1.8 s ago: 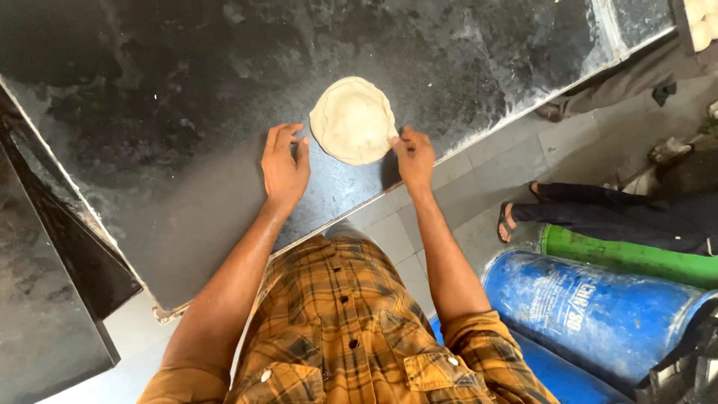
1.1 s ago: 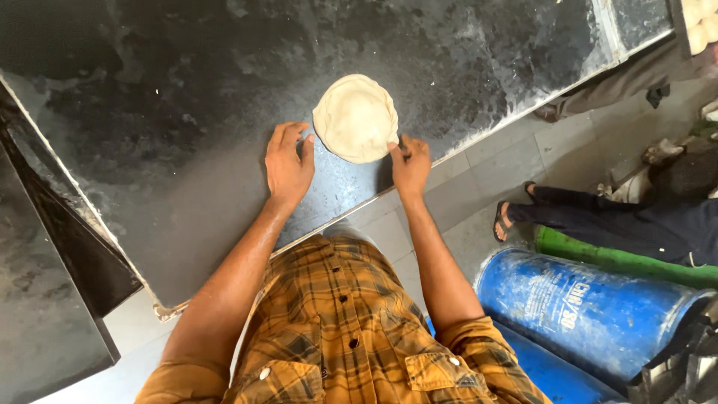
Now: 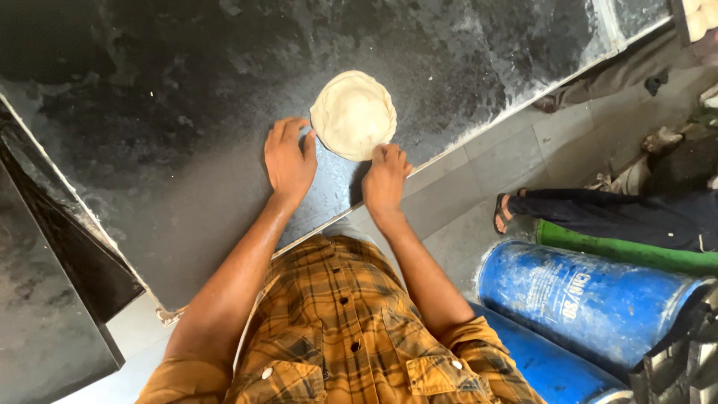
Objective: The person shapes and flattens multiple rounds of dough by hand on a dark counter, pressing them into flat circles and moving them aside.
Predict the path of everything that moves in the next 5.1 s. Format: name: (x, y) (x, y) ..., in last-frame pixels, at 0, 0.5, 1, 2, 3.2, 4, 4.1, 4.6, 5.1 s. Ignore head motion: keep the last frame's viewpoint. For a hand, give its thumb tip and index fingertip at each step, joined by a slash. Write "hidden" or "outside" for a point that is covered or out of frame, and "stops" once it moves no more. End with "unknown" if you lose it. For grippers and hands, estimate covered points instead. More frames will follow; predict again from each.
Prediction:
round filled dough pastry with crimped edge: (353, 116) (363, 126) (371, 164) (366, 157) (368, 148) (370, 132) (372, 131) (365, 118) (365, 118)
left hand: (312, 135)/(305, 122) (363, 98)/(348, 91) (357, 155)/(355, 137) (302, 198)/(298, 199) (314, 193)/(310, 192) (339, 152)/(335, 152) (340, 148)/(334, 150) (333, 138)/(328, 141) (332, 134)/(327, 137)
right hand: (378, 166)/(375, 152) (381, 122)/(388, 117) (394, 166)/(413, 145) (401, 131)/(399, 123) (405, 143)/(407, 132) (409, 136)/(412, 129) (409, 151)/(406, 137) (400, 134)/(405, 125) (396, 134)/(404, 127)

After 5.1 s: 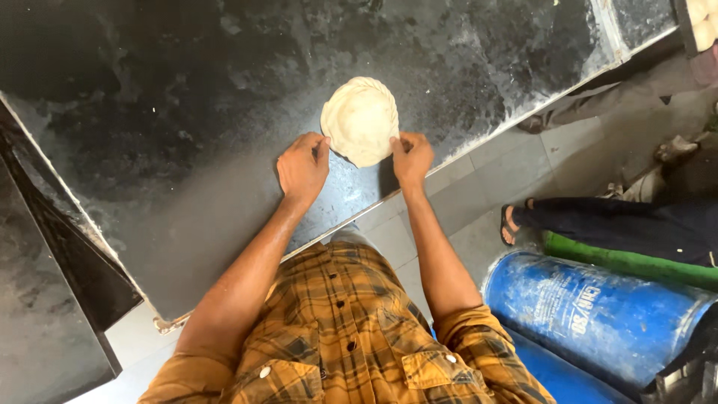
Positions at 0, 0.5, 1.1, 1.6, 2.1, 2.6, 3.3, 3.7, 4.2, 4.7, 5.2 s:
round filled dough pastry with crimped edge: (360, 121) (358, 115) (360, 116) (371, 131) (380, 153) (375, 154) (379, 149) (379, 149) (376, 145) (376, 146) (375, 140)
left hand: (326, 138)/(322, 142) (325, 133)/(321, 137) (334, 120)/(319, 100) (379, 122)/(373, 88) (375, 166)/(339, 139) (335, 197)/(315, 183) (343, 193)/(329, 182) (346, 192)/(332, 182) (347, 188)/(334, 179) stops
right hand: (393, 137)/(400, 131) (390, 142)/(402, 135) (405, 145)/(414, 129) (382, 129)/(402, 119) (400, 121)/(403, 106) (401, 130)/(400, 119) (410, 129)/(409, 121) (423, 136)/(415, 123) (422, 157)/(410, 141) (415, 157)/(410, 144) (414, 153)/(414, 142)

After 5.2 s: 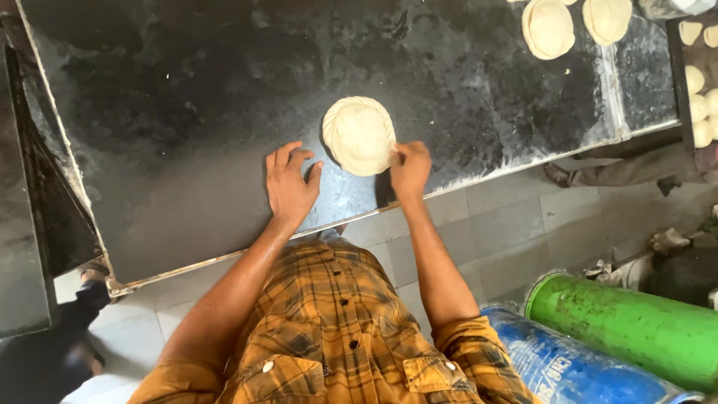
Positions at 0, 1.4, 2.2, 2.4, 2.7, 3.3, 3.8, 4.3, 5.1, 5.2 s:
round filled dough pastry with crimped edge: (359, 136) (352, 124) (359, 139) (355, 146) (337, 137) (331, 139) (339, 136) stops
left hand: (319, 166)/(311, 157) (310, 155)/(306, 147) (367, 126)/(361, 101) (360, 136)/(366, 95) (317, 139)/(288, 115) (293, 163)/(279, 150) (302, 161)/(289, 151) (310, 158)/(299, 149) stops
right hand: (393, 155)/(396, 145) (369, 160)/(373, 153) (369, 130)/(379, 128) (362, 145)/(379, 135) (362, 119)/(367, 102) (372, 131)/(363, 118) (373, 127)/(375, 116) (386, 131)/(382, 124) (376, 138)/(379, 129) (376, 140)/(376, 132)

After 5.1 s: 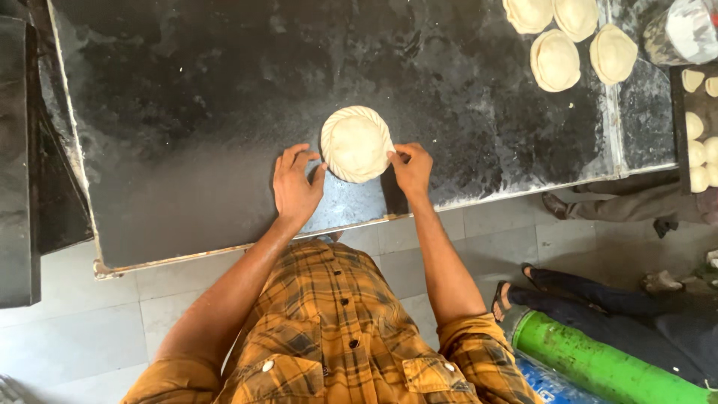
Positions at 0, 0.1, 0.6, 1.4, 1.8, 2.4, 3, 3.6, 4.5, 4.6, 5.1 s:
left hand: (322, 167)/(316, 158) (322, 167)/(315, 158) (324, 164)/(320, 157) (317, 166)/(316, 161) (319, 165)/(300, 141) (320, 161)/(302, 139) (323, 163)/(307, 140) (324, 161)/(311, 141) (329, 163)/(317, 143) (330, 163)/(317, 142) (356, 203)/(363, 161)
right hand: (390, 154)/(394, 145) (390, 155)/(391, 147) (394, 156)/(401, 149) (379, 160)/(384, 155) (391, 159)/(392, 154) (374, 171)/(369, 166) (373, 174)/(370, 175) (373, 171)/(377, 172) (364, 177)/(363, 178) (357, 175)/(358, 175) (359, 189)/(376, 154)

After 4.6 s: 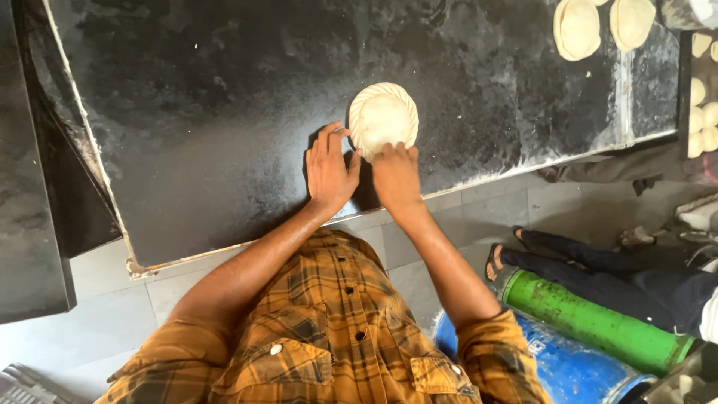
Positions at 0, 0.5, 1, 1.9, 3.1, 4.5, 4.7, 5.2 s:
round filled dough pastry with crimped edge: (383, 123) (388, 129) (390, 135) (399, 147) (423, 138) (424, 128) stops
left hand: (358, 154)/(346, 131) (383, 195)/(393, 153) (382, 175)/(389, 134) (390, 202)/(381, 158) (356, 157)/(344, 134) (369, 154)/(366, 143) (366, 151)/(363, 143) (366, 148)/(364, 140)
right hand: (382, 165)/(383, 166) (386, 181)/(406, 146) (371, 205)/(399, 138) (378, 218)/(400, 143) (363, 183)/(387, 118) (373, 139)/(406, 87) (363, 154)/(391, 96) (385, 187)/(411, 136)

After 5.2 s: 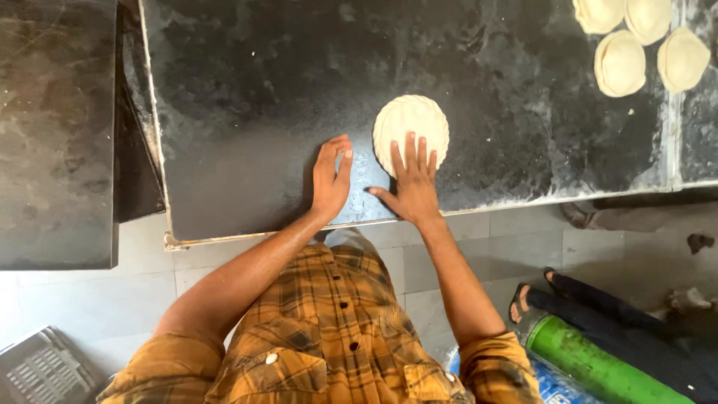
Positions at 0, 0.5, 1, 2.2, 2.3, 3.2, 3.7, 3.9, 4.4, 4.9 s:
round filled dough pastry with crimped edge: (411, 137) (406, 161) (450, 172) (348, 203) (320, 176) (312, 171) (334, 176) (351, 224) (351, 224) hidden
left hand: (349, 153)/(349, 146) (384, 133)/(374, 104) (407, 140)/(406, 108) (305, 122)/(284, 114) (289, 107)/(263, 95) (267, 165)/(242, 157) (275, 159)/(258, 150) (272, 152)/(253, 143) (415, 146)/(411, 132) (563, 127)/(563, 119)
right hand: (370, 192)/(396, 143) (417, 144)/(437, 122) (422, 145)/(434, 128) (341, 110)/(329, 81) (319, 91)/(309, 63) (249, 110)/(246, 39) (264, 135)/(252, 72) (331, 142)/(323, 90) (552, 170)/(514, 134) (622, 165)/(605, 158)

